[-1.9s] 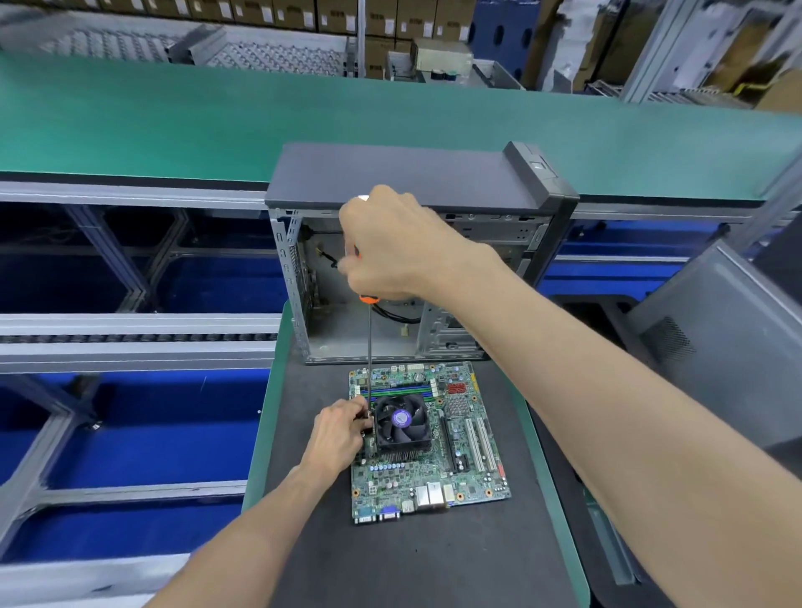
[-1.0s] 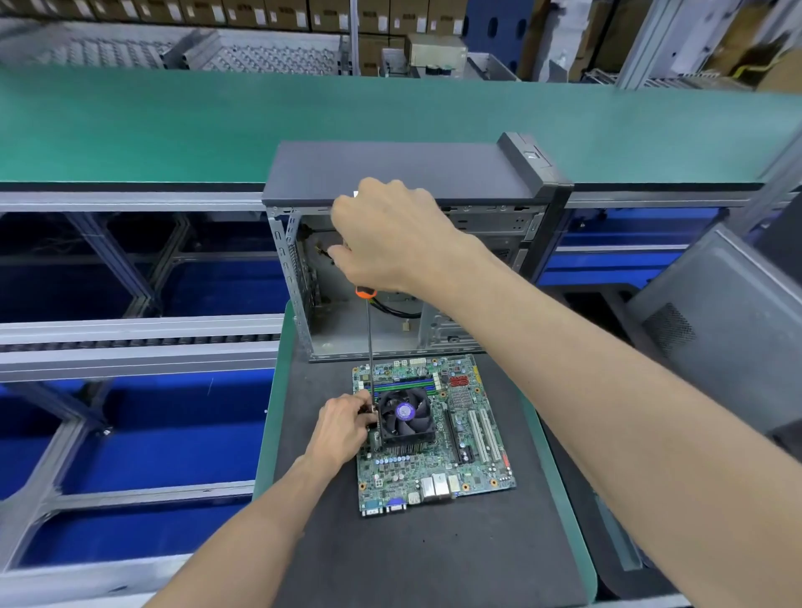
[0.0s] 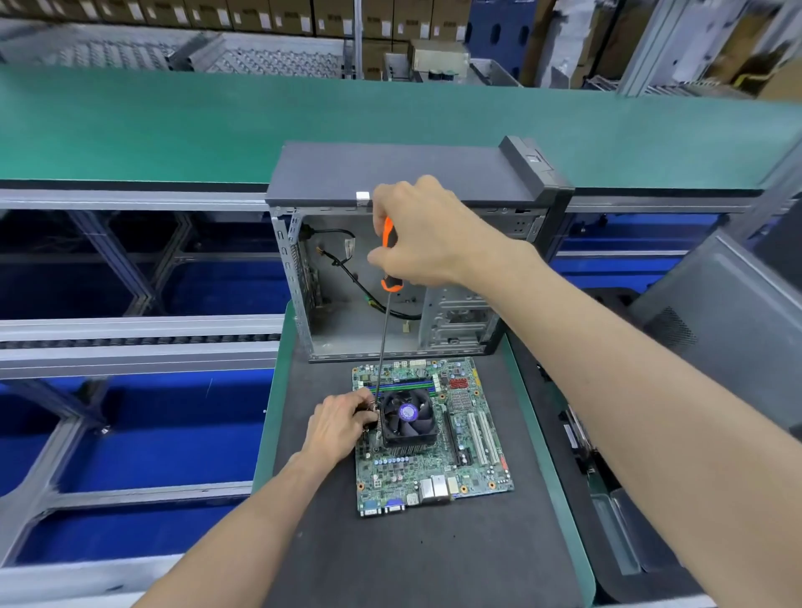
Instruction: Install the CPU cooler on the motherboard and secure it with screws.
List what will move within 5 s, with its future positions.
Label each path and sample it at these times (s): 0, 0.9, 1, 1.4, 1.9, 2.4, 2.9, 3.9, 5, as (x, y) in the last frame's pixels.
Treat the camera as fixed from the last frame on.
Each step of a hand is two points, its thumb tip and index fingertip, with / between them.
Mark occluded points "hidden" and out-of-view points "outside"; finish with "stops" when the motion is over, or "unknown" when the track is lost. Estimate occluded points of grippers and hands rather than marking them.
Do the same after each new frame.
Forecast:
orange and black screwdriver: (391, 291) (510, 318) (510, 325) (510, 328) (507, 325) (491, 323) stops
left hand: (374, 413)/(367, 411) (425, 418)/(443, 431) (425, 416)/(440, 429) (418, 412)/(441, 429) (412, 412)/(442, 430) (431, 426)/(454, 414) (515, 344)/(477, 376) (504, 361)/(474, 380) (450, 427)/(426, 432)
right hand: (376, 245)/(384, 229) (512, 274)/(519, 263) (510, 281)/(518, 269) (509, 288)/(516, 278) (502, 285)/(512, 274) (474, 258)/(485, 267) (495, 290)/(495, 288) (469, 257)/(524, 284) (488, 258)/(490, 277)

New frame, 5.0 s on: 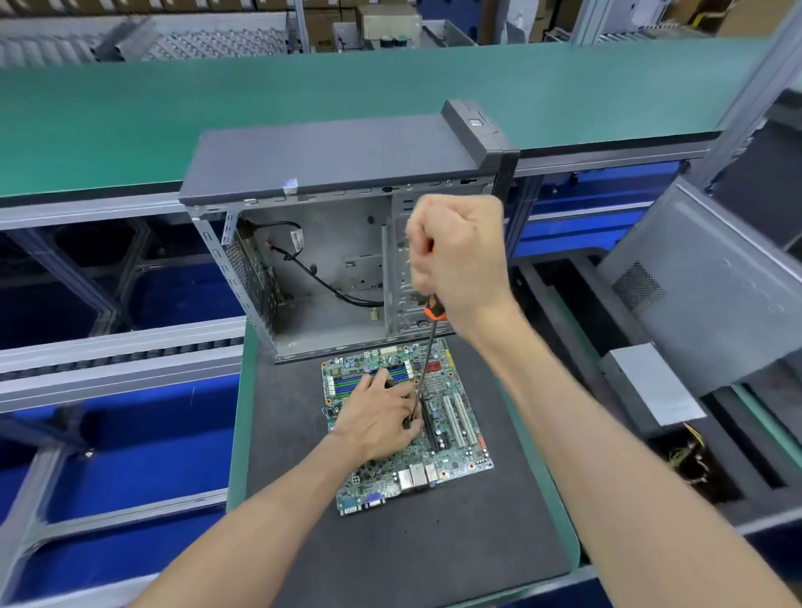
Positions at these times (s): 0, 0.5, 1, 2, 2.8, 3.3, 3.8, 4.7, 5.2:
orange and black screwdriver: (435, 315) (426, 317) (412, 315) (427, 310) (453, 306) (389, 278) (359, 298) (303, 300) (278, 304)
left hand: (422, 414)/(400, 422) (419, 417)/(403, 412) (418, 414)/(402, 414) (413, 438)/(407, 392) (401, 445)/(398, 375) (345, 418)/(343, 397) (343, 419)/(343, 401) (347, 406)/(343, 401) (346, 405)/(342, 400)
right hand: (423, 239)/(425, 261) (408, 259)/(393, 272) (392, 267)/(370, 288) (396, 233)/(378, 224) (427, 232)/(425, 243) (375, 172)/(408, 220) (338, 209)/(375, 250) (271, 220)/(278, 260) (239, 256)/(237, 279)

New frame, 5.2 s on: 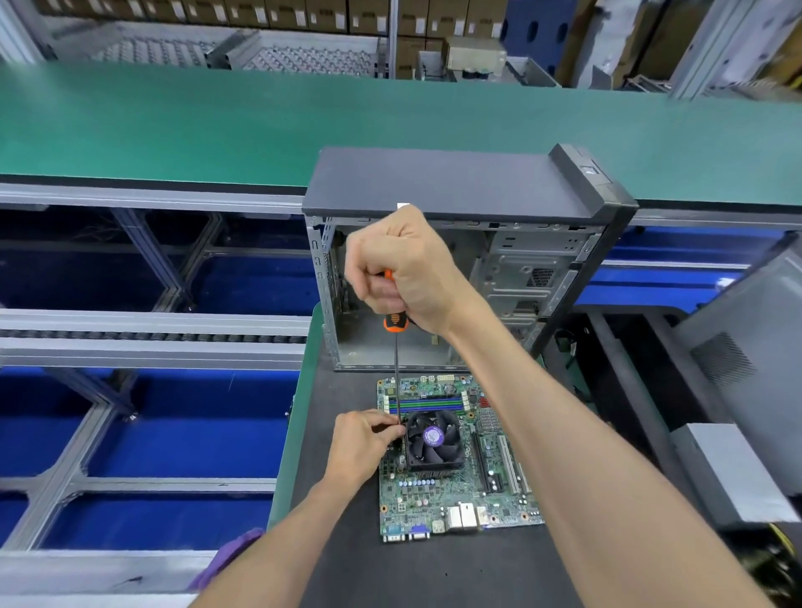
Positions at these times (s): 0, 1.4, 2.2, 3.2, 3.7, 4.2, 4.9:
orange and black screwdriver: (396, 326) (412, 319) (411, 320) (405, 315) (422, 320) (400, 331) (414, 324)
left hand: (403, 427)/(399, 421) (440, 341)/(414, 346) (398, 431)/(393, 420) (399, 430)/(393, 421) (399, 429)/(393, 422) (379, 435)/(386, 421) (395, 435)/(391, 431)
right hand: (368, 274)/(363, 296) (386, 275)/(349, 287) (397, 237)/(360, 237) (404, 234)/(364, 229) (430, 270)/(401, 260) (412, 301)/(392, 307) (396, 279)/(414, 273)

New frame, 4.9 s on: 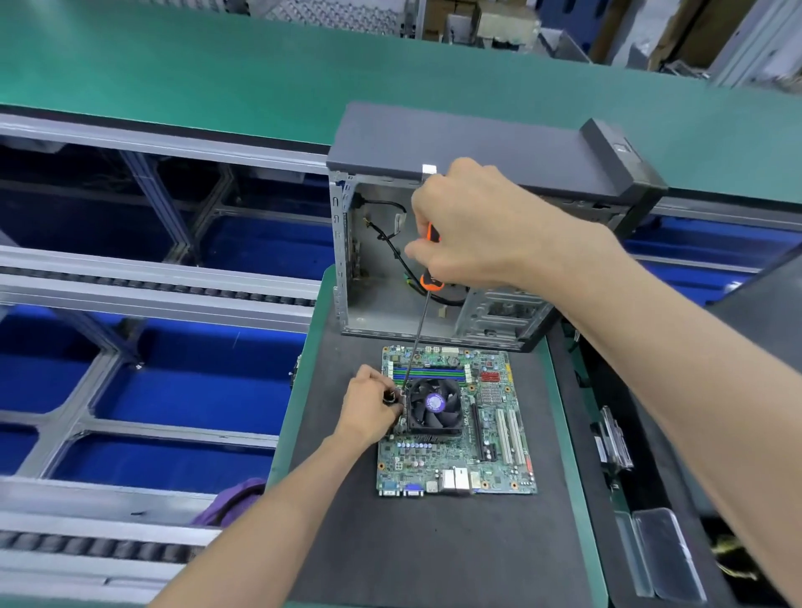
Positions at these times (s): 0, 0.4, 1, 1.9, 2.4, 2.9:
orange and black screwdriver: (431, 286) (437, 288) (433, 289) (450, 288) (423, 288) (424, 283)
left hand: (396, 400)/(392, 396) (379, 399)/(375, 373) (383, 404)/(390, 397) (393, 398)/(392, 387) (395, 406)/(392, 394) (388, 396)/(398, 383)
right hand: (417, 240)/(436, 235) (424, 249)/(439, 237) (417, 244)/(425, 224) (473, 255)/(446, 228) (420, 249)/(426, 231) (420, 235)/(440, 227)

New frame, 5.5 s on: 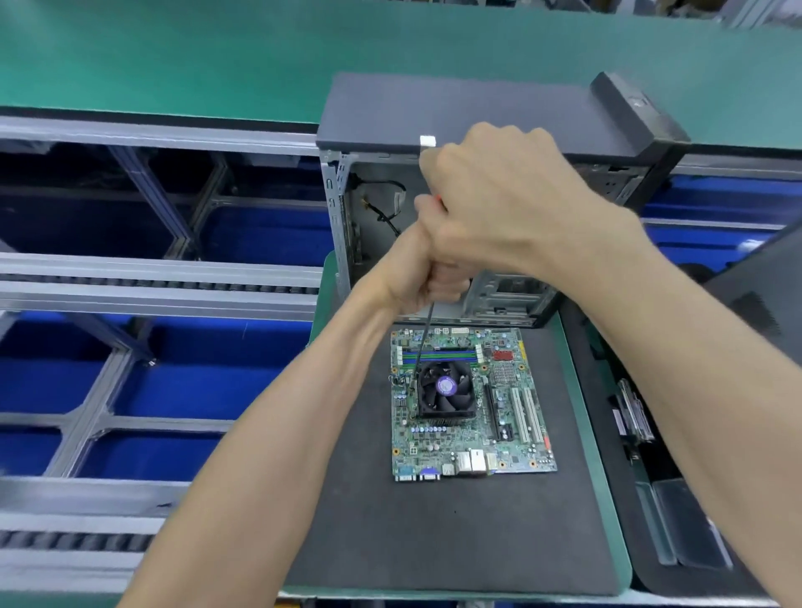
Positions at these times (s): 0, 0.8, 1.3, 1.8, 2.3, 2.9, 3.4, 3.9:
orange and black screwdriver: (436, 278) (460, 261) (452, 265) (462, 265) (446, 267) (425, 264) (432, 254) (437, 266)
left hand: (467, 234)/(457, 264) (451, 289)/(475, 258) (401, 384)/(414, 366) (392, 381)/(402, 375) (404, 389)/(411, 373) (407, 387)/(407, 378) (416, 353)/(418, 359) (457, 308)/(445, 267)
right hand: (429, 185)/(462, 187) (458, 208)/(474, 181) (450, 227)/(447, 197) (460, 226)/(463, 197) (418, 215)/(447, 192) (423, 227)/(408, 208) (427, 205)/(434, 194) (420, 184)/(430, 181)

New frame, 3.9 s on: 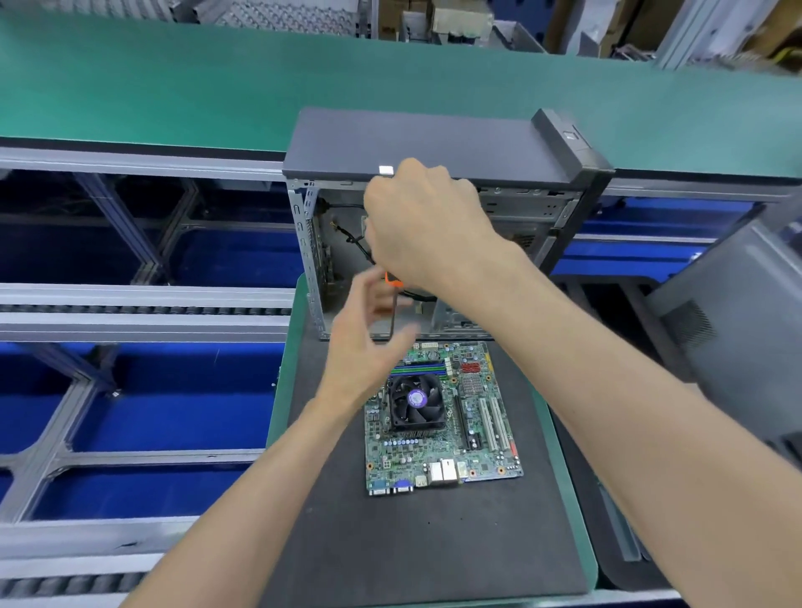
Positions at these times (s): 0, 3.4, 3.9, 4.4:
orange and black screwdriver: (395, 283) (400, 301) (410, 290) (418, 284)
left hand: (418, 322)/(405, 284) (430, 285)/(418, 297) (376, 413)/(389, 378) (361, 403)/(380, 383)
right hand: (377, 210)/(384, 208) (389, 207)/(413, 221) (418, 252)/(408, 207) (429, 248)/(415, 227)

